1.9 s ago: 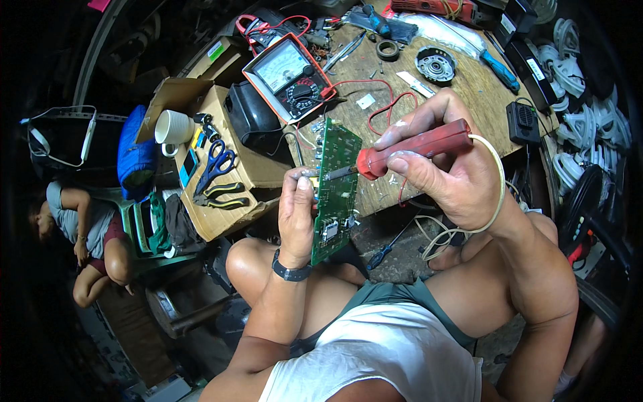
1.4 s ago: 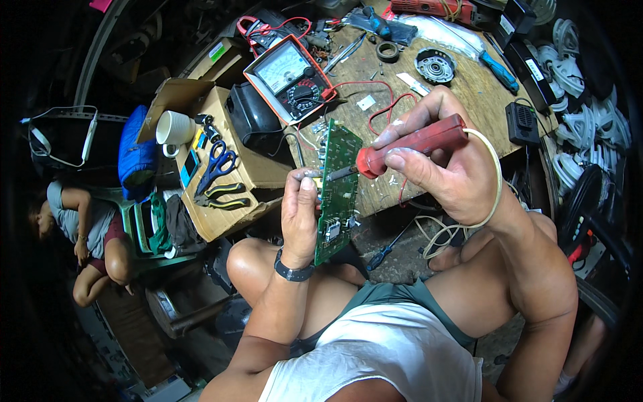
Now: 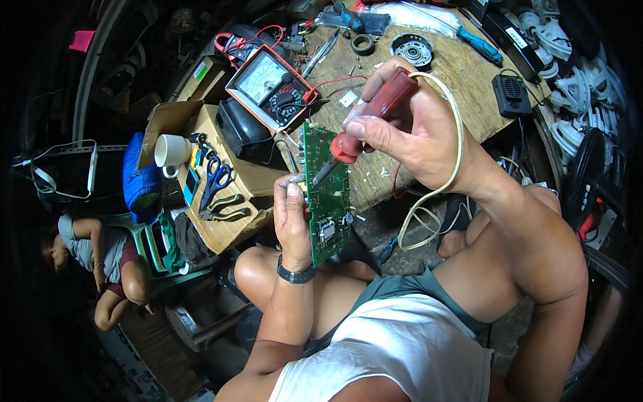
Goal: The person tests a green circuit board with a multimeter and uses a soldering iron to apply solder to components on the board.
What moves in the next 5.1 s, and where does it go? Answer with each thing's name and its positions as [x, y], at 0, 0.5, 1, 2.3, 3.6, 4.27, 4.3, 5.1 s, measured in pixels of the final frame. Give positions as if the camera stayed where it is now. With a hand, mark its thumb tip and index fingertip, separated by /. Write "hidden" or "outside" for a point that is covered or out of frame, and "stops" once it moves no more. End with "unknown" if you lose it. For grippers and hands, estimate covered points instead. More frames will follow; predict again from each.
red-handled soldering iron: [366, 125] [360, 122] [354, 119] [398, 92] [369, 121] [371, 119] [371, 119] [360, 142]
left hand: [292, 184]/[303, 178] [292, 185]/[304, 178] [301, 183]/[309, 179] [300, 185]/[309, 177] [293, 191]/[296, 185] stops
right hand: [356, 128]/[368, 103] [351, 124]/[361, 109] [337, 142]/[353, 107] [378, 97]/[402, 76] [355, 113]/[374, 118] [360, 106]/[379, 111] [360, 107]/[378, 111] [365, 119]/[364, 128]

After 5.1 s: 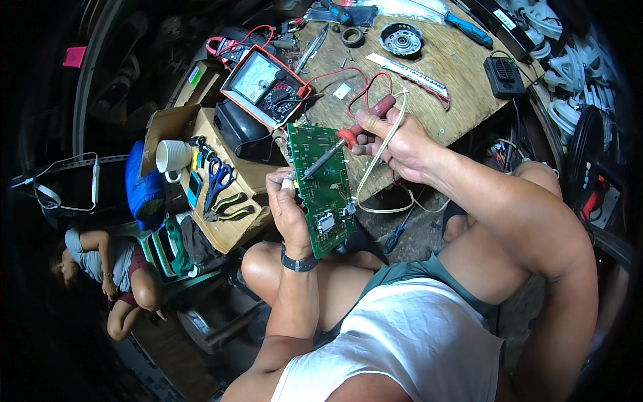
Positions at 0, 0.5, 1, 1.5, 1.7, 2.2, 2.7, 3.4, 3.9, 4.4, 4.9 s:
red-handled soldering iron: [355, 133] [351, 125] [350, 109] [354, 124] [355, 124] [361, 127] [356, 130] [361, 123] [356, 125] [344, 138] [340, 145]
left hand: [288, 186]/[291, 180] [287, 188]/[291, 181] [286, 184]/[292, 179] [287, 185]/[291, 179] [287, 185]/[292, 179] [290, 183]/[299, 176] [293, 183]/[302, 175] [317, 200]/[296, 173] stops
right hand: [358, 111]/[358, 119] [348, 110]/[345, 116] [340, 114]/[346, 93] [346, 137]/[355, 108] [347, 134]/[360, 107] [352, 132]/[365, 109] [346, 141]/[359, 114] [355, 116]/[365, 101] [347, 122]/[359, 103] [332, 165]/[338, 137] [325, 161]/[331, 136]

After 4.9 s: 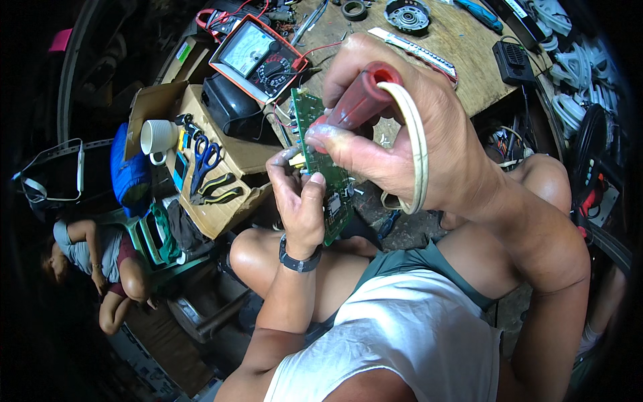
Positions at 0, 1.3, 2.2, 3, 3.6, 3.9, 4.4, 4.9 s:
green circuit board: [323, 169] [325, 170] [327, 163] [316, 139] [317, 168] stops
red-handled soldering iron: [347, 114] [356, 137] [360, 148] [343, 203] [376, 114] [374, 114] [370, 114] [358, 140]
right hand: [327, 133]/[337, 101] [336, 156]/[346, 126] [336, 157]/[349, 133] [336, 170]/[343, 143] [356, 125]/[371, 100] [353, 126]/[367, 102] [348, 128]/[363, 101] [333, 168]/[347, 133]

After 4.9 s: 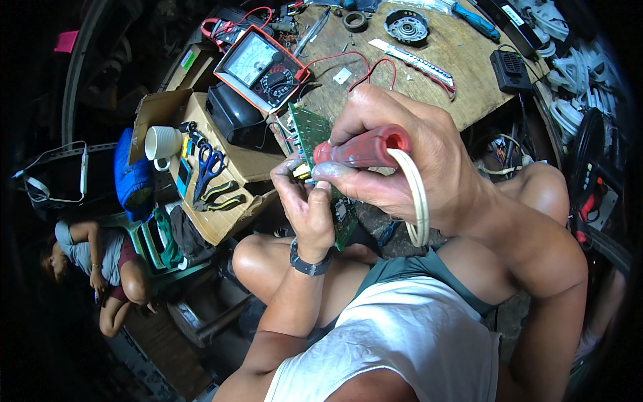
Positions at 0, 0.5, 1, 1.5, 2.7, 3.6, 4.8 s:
green circuit board: [320, 176] [326, 178] [316, 198] [316, 191] [316, 180] stops
red-handled soldering iron: [357, 151] [346, 140] [226, 146] [264, 144] [364, 128] [355, 114] [353, 106]
left hand: [321, 185]/[295, 154] [320, 181]/[299, 157] [284, 183]/[271, 161] [292, 185]/[279, 163] [301, 186]/[285, 163] [304, 188]/[288, 159] [351, 230]/[289, 169]
right hand: [333, 177]/[346, 145] [330, 167]/[342, 130] [243, 175]/[216, 126] [264, 179]/[238, 131] [335, 144]/[351, 125] [332, 118]/[346, 112] [327, 113]/[345, 106]

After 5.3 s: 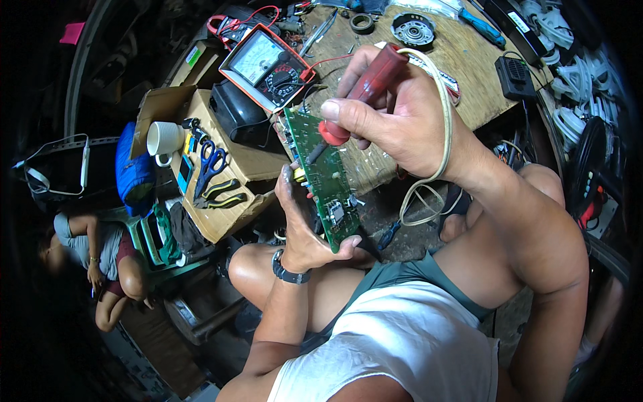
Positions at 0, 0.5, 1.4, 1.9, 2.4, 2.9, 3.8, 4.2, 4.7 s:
green circuit board: [323, 178] [324, 175] [326, 176] [330, 176] [329, 175] [328, 173] [324, 177] [329, 171] [336, 169]
red-handled soldering iron: [357, 104] [353, 93] [353, 104] [366, 109] [370, 111] [375, 125] [381, 153] [399, 166] [414, 162]
left hand: [359, 241]/[285, 168] [364, 260]/[284, 166] [364, 242]/[291, 164] [368, 240]/[297, 163] [368, 241]/[295, 163] [366, 240]/[292, 164] [367, 241]/[291, 165] [372, 258]/[291, 163] [372, 249]/[304, 158]
right hand: [328, 111]/[349, 103] [322, 103]/[347, 94] [332, 127]/[352, 110] [338, 132]/[364, 113] [340, 133]/[364, 118] [342, 145]/[359, 135] [366, 174]/[368, 156] [387, 180]/[392, 166] [396, 176]/[405, 161]

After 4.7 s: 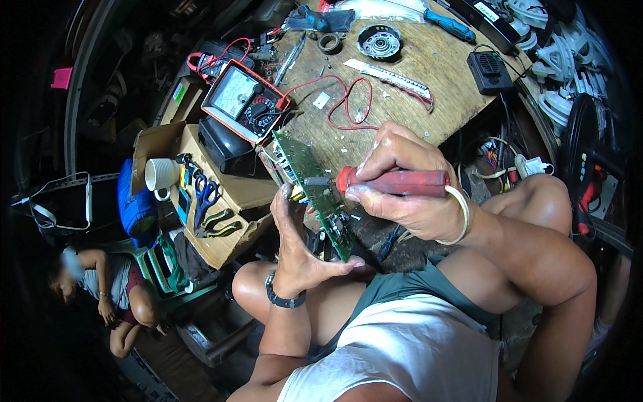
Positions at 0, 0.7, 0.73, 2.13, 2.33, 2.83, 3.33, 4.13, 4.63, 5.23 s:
red-handled soldering iron: [377, 182] [372, 179] [372, 179] [376, 172] [370, 171] [362, 171] [365, 169] [365, 183] stops
left hand: [360, 265]/[283, 186] [361, 258]/[288, 186] [361, 258]/[288, 186] [354, 265]/[280, 190] [354, 265]/[279, 191] [354, 267]/[279, 191] [355, 265]/[280, 189] [361, 258]/[286, 189] [365, 255]/[288, 190] [369, 252]/[291, 188]
right hand: [360, 197]/[368, 182] [355, 192]/[364, 179] [356, 192]/[365, 179] [356, 182]/[368, 170] [347, 181]/[360, 171] [338, 180]/[354, 170] [341, 181]/[356, 172] [348, 192]/[363, 178] [347, 190]/[363, 178] [346, 187]/[367, 177]

